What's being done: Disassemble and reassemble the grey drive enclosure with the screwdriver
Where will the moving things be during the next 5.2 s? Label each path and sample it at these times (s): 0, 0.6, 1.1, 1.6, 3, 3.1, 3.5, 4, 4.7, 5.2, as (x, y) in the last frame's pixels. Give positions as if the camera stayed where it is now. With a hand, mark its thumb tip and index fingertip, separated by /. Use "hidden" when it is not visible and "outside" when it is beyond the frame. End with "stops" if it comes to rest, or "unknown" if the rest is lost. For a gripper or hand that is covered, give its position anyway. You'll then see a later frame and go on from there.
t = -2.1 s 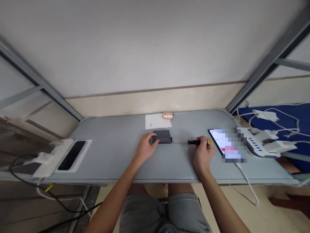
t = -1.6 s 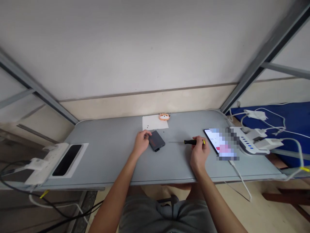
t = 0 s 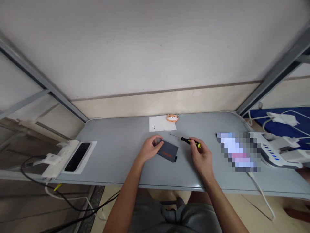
black and yellow screwdriver: (187, 140) (181, 146) (184, 144) (189, 143) (192, 143) (193, 143) (199, 143) (200, 147) (196, 148) (189, 160)
grey enclosure cover with red lettering: (168, 151) (168, 151) (167, 150) (167, 150) (167, 150) (167, 151) (166, 149) (164, 143) (166, 144) (167, 145)
left hand: (163, 143)/(163, 140) (162, 141)/(165, 142) (158, 133)/(160, 140) (158, 123)/(156, 127) (154, 135)/(158, 133) (160, 144)/(163, 140) (162, 156)/(165, 140) (161, 151)/(161, 137) (161, 153)/(162, 139) (165, 155)/(164, 138)
right hand: (190, 140)/(188, 139) (184, 146)/(182, 145) (189, 143)/(186, 142) (195, 139)/(190, 140) (199, 138)/(194, 141) (200, 138)/(195, 141) (209, 139)/(203, 143) (211, 140)/(203, 145) (204, 139)/(199, 146) (201, 154)/(193, 158)

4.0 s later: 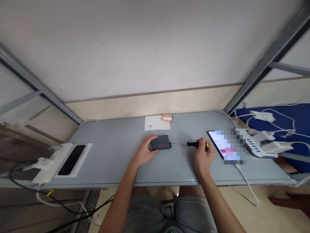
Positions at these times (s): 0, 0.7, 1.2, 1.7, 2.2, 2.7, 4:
black and yellow screwdriver: (193, 144) (190, 145) (184, 156) (164, 155) (175, 153) (178, 153) (180, 148)
grey enclosure cover with red lettering: (160, 142) (161, 144) (163, 145) (163, 144) (171, 142) (181, 139) (181, 139)
grey enclosure base tray: hidden hidden (152, 147) (152, 147) (157, 145) (159, 145) (160, 143)
left hand: (157, 150)/(157, 137) (158, 152)/(158, 139) (161, 154)/(160, 138) (160, 153)/(160, 138) (158, 151)/(159, 138) (155, 149)/(158, 138) (159, 121)/(160, 123)
right hand: (202, 137)/(196, 142) (196, 137)/(192, 143) (194, 150)/(187, 154) (166, 153)/(165, 157) (178, 151)/(176, 154) (182, 152)/(179, 154) (188, 145)/(183, 147)

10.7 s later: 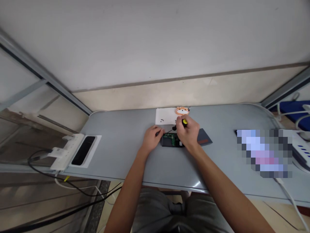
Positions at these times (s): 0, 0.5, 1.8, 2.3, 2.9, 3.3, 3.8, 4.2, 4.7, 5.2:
black and yellow screwdriver: (176, 127) (175, 128) (177, 127) (177, 127) (177, 127) (180, 125) (192, 118) (201, 115) (208, 114) (212, 125)
grey enclosure base tray: (171, 140) (171, 141) (172, 141) (172, 140) (172, 141) (172, 140) (171, 139) (171, 139) (172, 139) (165, 135)
green circuit board: (173, 139) (173, 139) (173, 139) (173, 139) (173, 139) (173, 139) (173, 139) (173, 139) (174, 137) (166, 134)
left hand: (164, 129)/(165, 134) (164, 129)/(165, 134) (164, 129)/(164, 134) (164, 129)/(165, 134) (163, 129)/(165, 134) (166, 133)/(167, 134) (165, 125)/(167, 126) (174, 119)/(174, 121) (177, 139)/(178, 126) (166, 141)/(169, 125)
right hand: (178, 117)/(179, 125) (178, 117)/(178, 125) (179, 117)/(179, 125) (179, 117)/(179, 125) (179, 117)/(179, 125) (185, 114)/(183, 122) (202, 107)/(196, 115) (213, 105)/(206, 112) (224, 105)/(215, 111) (225, 116)/(216, 122)

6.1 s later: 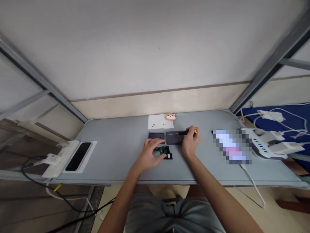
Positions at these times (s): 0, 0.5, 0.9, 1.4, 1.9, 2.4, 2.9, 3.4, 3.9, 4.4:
black and yellow screwdriver: (184, 133) (182, 136) (180, 136) (175, 134) stops
left hand: (163, 153)/(164, 141) (150, 137)/(153, 136) (150, 138)/(152, 134) (150, 137)/(152, 131) (151, 138)/(151, 131) (152, 139)/(151, 130) (153, 139)/(151, 130) (152, 138)/(151, 131) (147, 130)/(150, 128) (148, 135)/(149, 131)
right hand: (192, 124)/(187, 130) (189, 127)/(185, 133) (185, 126)/(182, 133) (178, 124)/(176, 132) stops

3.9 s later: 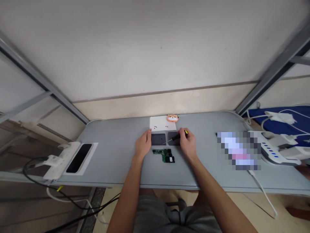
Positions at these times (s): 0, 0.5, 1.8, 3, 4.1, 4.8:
left hand: (149, 132)/(151, 130) (150, 137)/(150, 132) stops
right hand: (179, 127)/(178, 134) (180, 127)/(178, 134) (182, 125)/(182, 133) (184, 125)/(182, 132) stops

